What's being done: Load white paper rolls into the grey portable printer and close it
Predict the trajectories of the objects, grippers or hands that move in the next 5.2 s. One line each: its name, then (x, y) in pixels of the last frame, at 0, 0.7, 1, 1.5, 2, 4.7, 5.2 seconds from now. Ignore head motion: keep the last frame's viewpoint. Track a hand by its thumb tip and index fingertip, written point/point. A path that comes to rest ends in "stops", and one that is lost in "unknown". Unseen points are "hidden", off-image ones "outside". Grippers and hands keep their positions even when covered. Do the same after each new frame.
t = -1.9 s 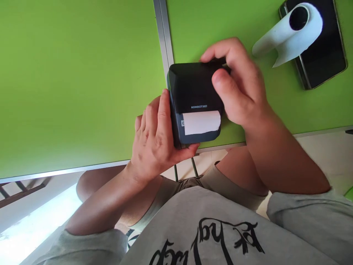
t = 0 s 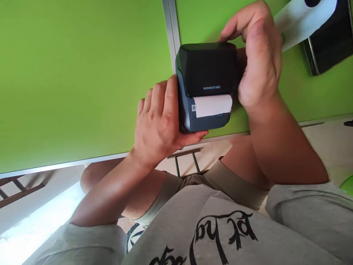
thin white paper roll: (301, 18) (301, 18) (301, 18) (301, 18) (301, 18) (301, 18) (297, 7)
left hand: (215, 139)/(181, 74) (214, 137)/(178, 75) (208, 135)/(178, 76) stops
right hand: (265, 15)/(219, 44) (218, 25)/(229, 48) (213, 73)/(206, 47) (245, 39)/(221, 21) unknown

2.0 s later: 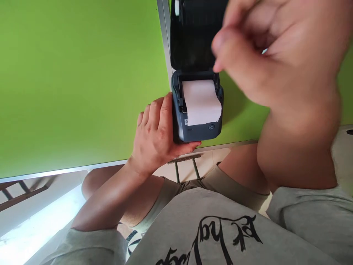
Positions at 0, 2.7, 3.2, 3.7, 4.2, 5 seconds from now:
thin white paper roll: (277, 47) (277, 47) (270, 45) (211, 74) (204, 79) (203, 78)

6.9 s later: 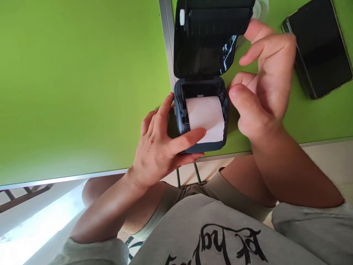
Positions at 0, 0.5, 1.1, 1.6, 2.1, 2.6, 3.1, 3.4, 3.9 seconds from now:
thin white paper roll: (205, 116) (205, 116) (208, 127) (210, 133) (207, 133) stops
left hand: (203, 156)/(206, 126) (202, 154)/(202, 128) (201, 153)/(204, 127) (201, 154)/(202, 129) (203, 151)/(203, 116) (203, 152)/(201, 118) (201, 149)/(202, 118) (203, 152)/(200, 118) (205, 158)/(181, 103)

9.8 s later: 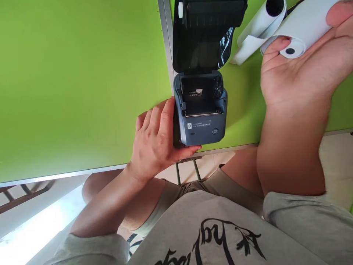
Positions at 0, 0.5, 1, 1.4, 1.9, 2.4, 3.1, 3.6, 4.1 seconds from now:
thick white paper roll: (303, 31) (325, 32) (298, 55) (262, 86) (258, 70) (271, 69) (275, 58) (188, 122) (187, 125)
left hand: (204, 149)/(176, 97) (204, 149)/(176, 96) (205, 150)/(177, 96) (204, 149)/(177, 96) (204, 149)/(177, 98) (204, 147)/(178, 96) (206, 155)/(178, 92) (212, 139)/(181, 100) unknown
right hand: (323, 31)/outside outside/(334, 17) unknown

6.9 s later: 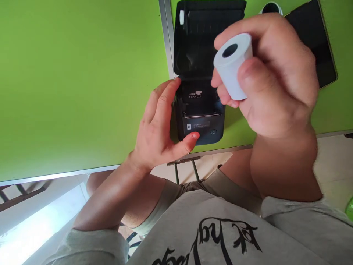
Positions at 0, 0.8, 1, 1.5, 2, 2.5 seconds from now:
thick white paper roll: (235, 65) (201, 90) (199, 100) (199, 109) (203, 113) (205, 125)
left hand: (203, 144)/(191, 82) (208, 147)/(190, 80) (207, 144)/(185, 79) (203, 145)/(181, 77) (203, 139)/(177, 68) (203, 137)/(204, 90)
right hand: (239, 63)/(209, 48) (202, 96)/(202, 97) (203, 100)/(206, 107) (200, 133)/(211, 138) (221, 68)/outside (217, 84)/(243, 94)

